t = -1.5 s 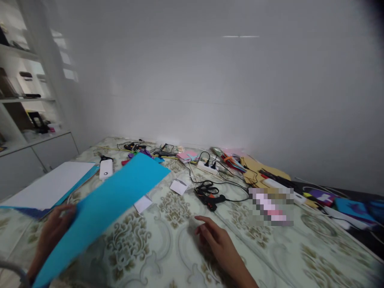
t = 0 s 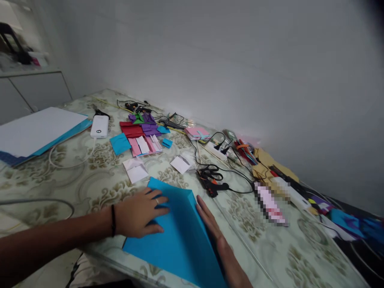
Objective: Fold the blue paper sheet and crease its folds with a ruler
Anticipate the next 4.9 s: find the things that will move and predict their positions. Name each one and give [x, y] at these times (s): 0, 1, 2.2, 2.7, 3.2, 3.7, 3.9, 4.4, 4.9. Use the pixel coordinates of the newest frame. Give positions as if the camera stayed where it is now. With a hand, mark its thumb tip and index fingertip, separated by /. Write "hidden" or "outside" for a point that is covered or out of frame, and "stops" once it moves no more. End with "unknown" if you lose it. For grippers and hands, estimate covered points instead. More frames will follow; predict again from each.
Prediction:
blue paper sheet: [175, 236] [174, 202] [176, 196] [175, 187] [174, 198] [167, 217] [168, 218] [169, 211] [168, 208]
left hand: [163, 233]/[172, 213] [162, 213]/[175, 201] [157, 204]/[166, 200] [157, 197]/[168, 185] [162, 209]/[168, 196] [164, 213]/[173, 196] [165, 217]/[172, 197] [163, 224]/[174, 198] [163, 222]/[172, 197]
right hand: [219, 236]/[194, 204] [190, 209]/[183, 188] unknown

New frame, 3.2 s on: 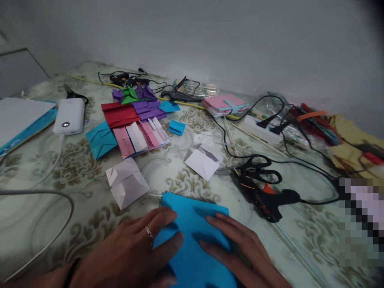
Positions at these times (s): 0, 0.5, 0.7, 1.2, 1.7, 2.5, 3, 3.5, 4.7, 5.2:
blue paper sheet: [195, 246] outside outside [186, 282] [186, 274] [185, 272] [186, 269] [185, 270] outside [185, 287]
left hand: [172, 268]/[182, 238] [177, 277]/[191, 235] outside/[190, 239] outside/[195, 243] outside/[190, 237] outside/[189, 238] outside/[189, 236] outside/[188, 234] outside/[187, 236] outside/[187, 237]
right hand: outside/[200, 246] [198, 280]/[185, 242] [200, 286]/[184, 243] outside/[190, 251] outside/[186, 247] outside/[187, 243] outside/[187, 241] outside/[186, 239] outside/[187, 243] outside/[188, 246]

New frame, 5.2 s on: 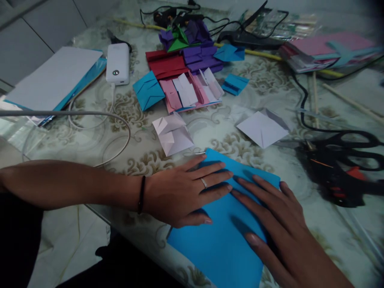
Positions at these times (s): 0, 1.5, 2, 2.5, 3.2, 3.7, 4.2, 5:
left hand: [212, 223]/[229, 189] [210, 219]/[228, 186] [209, 219]/[229, 187] [210, 218]/[229, 187] [209, 217]/[229, 187] [205, 204]/[232, 186] [195, 204]/[215, 177] [193, 206]/[213, 185]
right hand: [244, 229]/[232, 194] [240, 238]/[231, 193] [240, 238]/[231, 192] [238, 238]/[232, 191] [236, 233]/[230, 191] [236, 230]/[226, 192] [237, 229]/[226, 192] [243, 228]/[230, 192]

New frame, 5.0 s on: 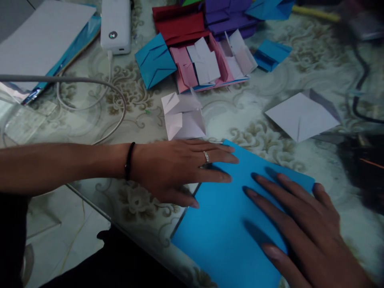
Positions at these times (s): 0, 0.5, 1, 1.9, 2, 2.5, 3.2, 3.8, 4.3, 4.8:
blue paper sheet: [238, 220] [237, 221] [237, 221] [236, 219] [234, 216] [236, 210] [234, 210] [238, 227] [235, 220] [230, 215]
left hand: [205, 208]/[229, 183] [204, 207]/[228, 184] [209, 213]/[230, 188] [206, 212]/[227, 187] [207, 213]/[228, 186] [204, 210]/[229, 185] [204, 213]/[229, 184] [188, 235]/[229, 186] [177, 233]/[236, 187] [171, 237]/[238, 182]
right hand: [262, 234]/[253, 194] [260, 234]/[250, 194] [260, 236]/[252, 193] [257, 230]/[247, 189] [258, 230]/[247, 189] [256, 231]/[248, 189] [250, 231]/[246, 189] [253, 228]/[245, 190] [229, 281]/[212, 236] outside/[188, 243]

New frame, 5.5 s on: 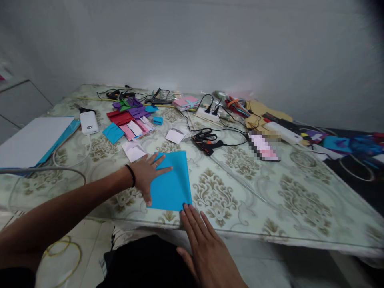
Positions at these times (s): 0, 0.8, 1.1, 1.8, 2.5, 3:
right hand: [176, 244]/[180, 213] [149, 214]/[158, 187] [170, 214]/[181, 190] [164, 187]/[170, 169] [175, 169]/[183, 156] [172, 172]/[178, 158]

